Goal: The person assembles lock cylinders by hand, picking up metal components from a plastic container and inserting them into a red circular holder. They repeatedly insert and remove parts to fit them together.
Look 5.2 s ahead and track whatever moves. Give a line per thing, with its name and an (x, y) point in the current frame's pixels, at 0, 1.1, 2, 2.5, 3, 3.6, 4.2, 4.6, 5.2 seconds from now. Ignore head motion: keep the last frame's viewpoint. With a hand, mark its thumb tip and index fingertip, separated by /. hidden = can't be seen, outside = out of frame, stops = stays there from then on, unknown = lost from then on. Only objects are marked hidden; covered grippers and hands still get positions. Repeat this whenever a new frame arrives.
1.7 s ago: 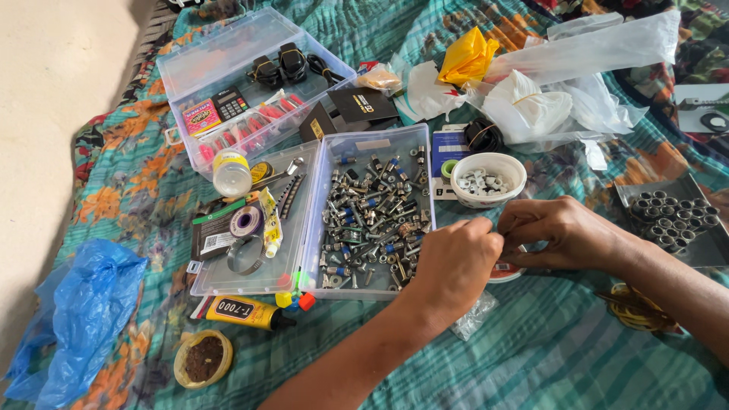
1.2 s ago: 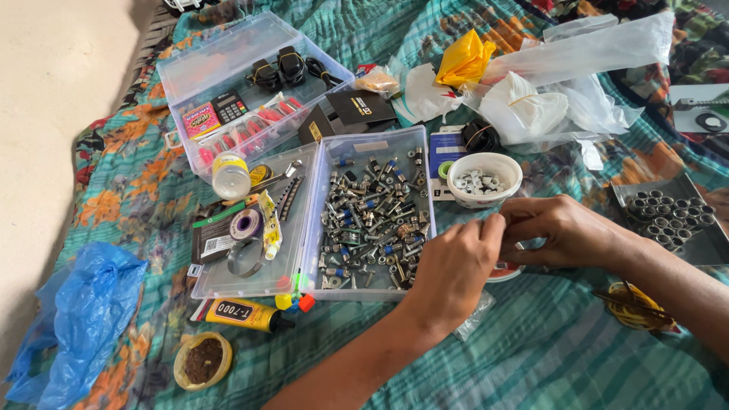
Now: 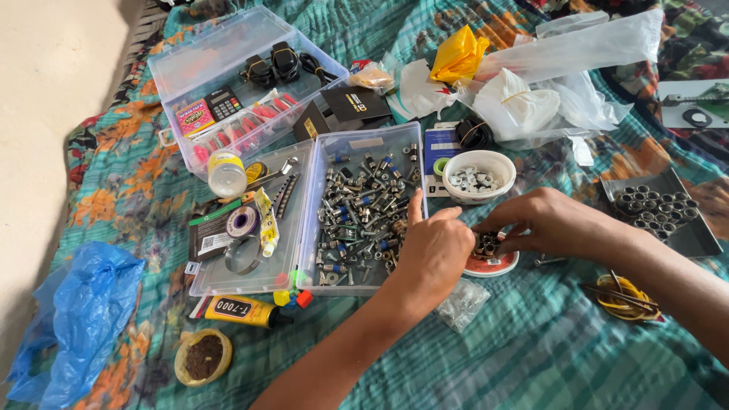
rubber-banded bundle of metal sleeves: (487, 244) (489, 247) (496, 249) (478, 220) (477, 217) (474, 208) (497, 214) (671, 159) (657, 185)
left hand: (460, 237)/(461, 247) (465, 249)/(465, 248) (481, 249)/(486, 249) (465, 236)/(465, 208) (466, 230)/(466, 211) (461, 226)/(460, 192) (480, 233)/(486, 202) (574, 244)/(571, 216) (617, 222)/(608, 198)
right hand: (505, 246)/(471, 227) (498, 216)/(486, 218) (494, 267)/(483, 236) (500, 222)/(480, 202) (491, 224)/(475, 201) (500, 213)/(478, 185) (489, 227)/(476, 188) (645, 185)/(647, 149) (671, 187)/(625, 162)

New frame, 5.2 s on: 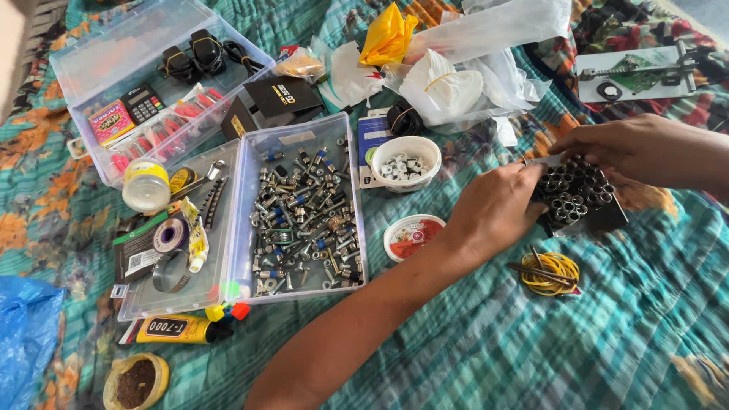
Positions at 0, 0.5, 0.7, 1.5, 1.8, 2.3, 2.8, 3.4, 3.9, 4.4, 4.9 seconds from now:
cluster of loose metal sleeves: hidden hidden hidden (284, 172) (284, 169) (251, 159) (271, 164) (246, 161) (256, 162) (252, 160) (258, 161)
left hand: (542, 207)/(534, 183) (324, 193)/(322, 173) (293, 189)/(294, 177) (283, 187)/(275, 158) (284, 178)/(281, 160) (259, 163)/(255, 146) (270, 170)/(271, 151) (255, 165)/(248, 155) (268, 168)/(259, 155) (264, 165)/(255, 153) (270, 168)/(261, 158)
right hand: (593, 168)/(554, 145) (391, 222)/(377, 193) (331, 190)/(321, 173) (300, 184)/(302, 172) (292, 170)/(288, 169) (324, 211)/(318, 197) (280, 167)/(278, 163) (309, 172)/(307, 164) (343, 140)/(346, 133) (346, 161)/(345, 154) (345, 183)/(335, 168)

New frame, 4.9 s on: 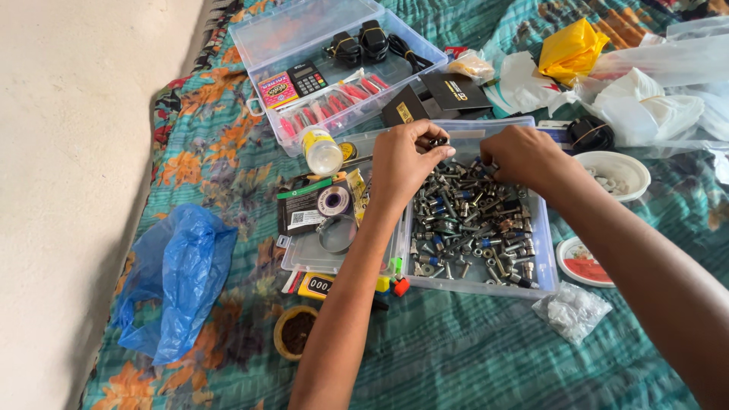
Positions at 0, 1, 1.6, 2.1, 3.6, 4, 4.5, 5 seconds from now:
cluster of loose metal sleeves: (433, 142) (595, 243) (598, 239) (591, 242) (588, 253) stops
left hand: (452, 151)/(442, 140) (586, 233)/(581, 228) (576, 239)/(591, 205) (582, 241)/(592, 206) (418, 162)/(424, 153) (420, 162)/(425, 155) (424, 168)/(435, 161) (439, 176)/(445, 169)
right hand: (498, 179)/(488, 162) (601, 251)/(602, 234) (598, 258)/(598, 228) (585, 261)/(590, 223) (455, 195)/(431, 197) (471, 170)/(441, 160) (494, 176)/(475, 169) (506, 195)/(500, 185)

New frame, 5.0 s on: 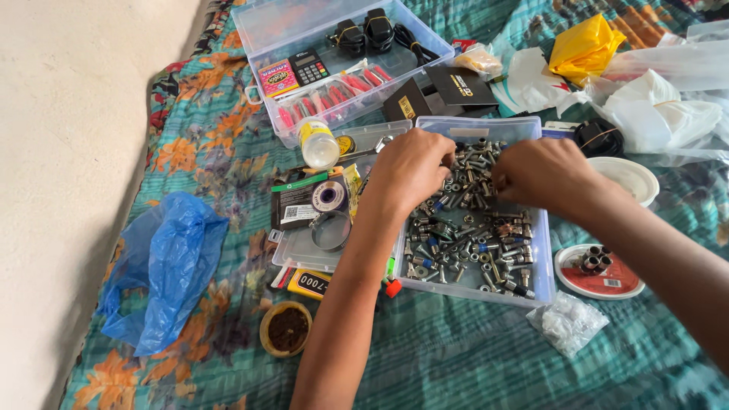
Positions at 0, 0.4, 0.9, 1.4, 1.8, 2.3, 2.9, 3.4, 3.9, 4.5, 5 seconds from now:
left hand: (441, 173)/(447, 166) (519, 222)/(527, 205) (560, 236)/(572, 193) (563, 235)/(577, 200) (473, 214)/(481, 183) (432, 166)/(438, 167) (458, 196)/(459, 185) (433, 184)/(437, 173) (421, 179)/(426, 166) (412, 194)/(426, 195) (422, 186)/(431, 187)
right hand: (509, 196)/(503, 185) (579, 205)/(574, 180) (618, 263)/(629, 234) (614, 264)/(623, 234) (616, 236)/(617, 205) (501, 238)/(467, 230) (508, 258)/(502, 263) (451, 288)/(414, 275) (505, 183)/(480, 167) (514, 175)/(492, 155) (485, 207)/(463, 193)

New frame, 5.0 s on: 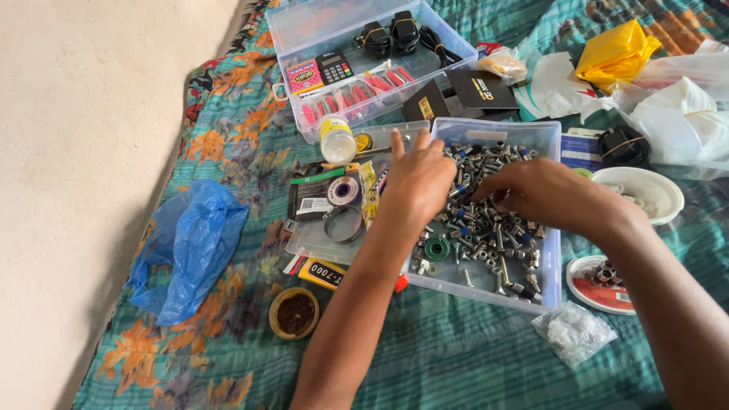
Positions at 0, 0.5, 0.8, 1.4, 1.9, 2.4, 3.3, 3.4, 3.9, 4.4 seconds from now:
cluster of loose metal sleeves: (607, 274) (607, 274) (607, 274) (607, 274) (607, 274) (607, 274) (607, 274) (618, 262) stops
left hand: (434, 185)/(442, 186) (440, 187)/(436, 178) (451, 143)/(431, 136) (439, 127)/(441, 109) (433, 129)/(434, 121) (483, 148)/(484, 133) (578, 231)/(598, 231) (579, 241)/(597, 237) (575, 251)/(603, 235) (571, 250)/(598, 234)
right hand: (496, 209)/(474, 193) (516, 185)/(499, 170) (528, 174)/(510, 155) (554, 158)/(511, 148) (540, 155)/(503, 138) (549, 142)/(531, 119) (633, 281)/(613, 227) (620, 285)/(604, 232) (603, 291)/(595, 237) (598, 287)/(592, 239)

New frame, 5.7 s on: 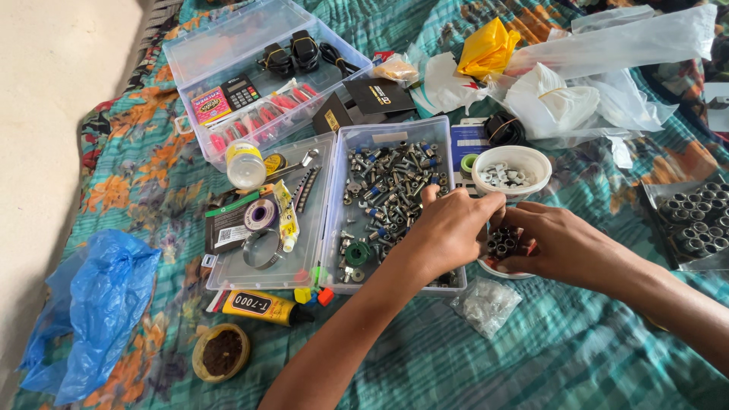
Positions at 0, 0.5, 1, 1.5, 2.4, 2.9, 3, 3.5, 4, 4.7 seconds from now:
brown washer: (425, 194) (425, 194) (425, 194) (425, 194) hidden hidden hidden hidden (435, 234) (438, 236)
left hand: (482, 241)/(494, 218) (377, 170)/(372, 157) (352, 168)/(346, 154) (351, 167)/(345, 157) (356, 182)/(356, 171) (358, 229)/(367, 221) (356, 214)/(371, 210) (341, 174)/(365, 169) (345, 171)/(358, 165) (328, 166)/(351, 159)
right hand: (493, 269)/(485, 223) (479, 204)/(463, 179) (405, 170)/(378, 167) (408, 284)/(363, 283) (425, 200)/(411, 219) (447, 226)/(444, 234) (441, 227)/(432, 242) (418, 202)/(375, 161) (462, 215)/(430, 232) (432, 155)/(384, 139)

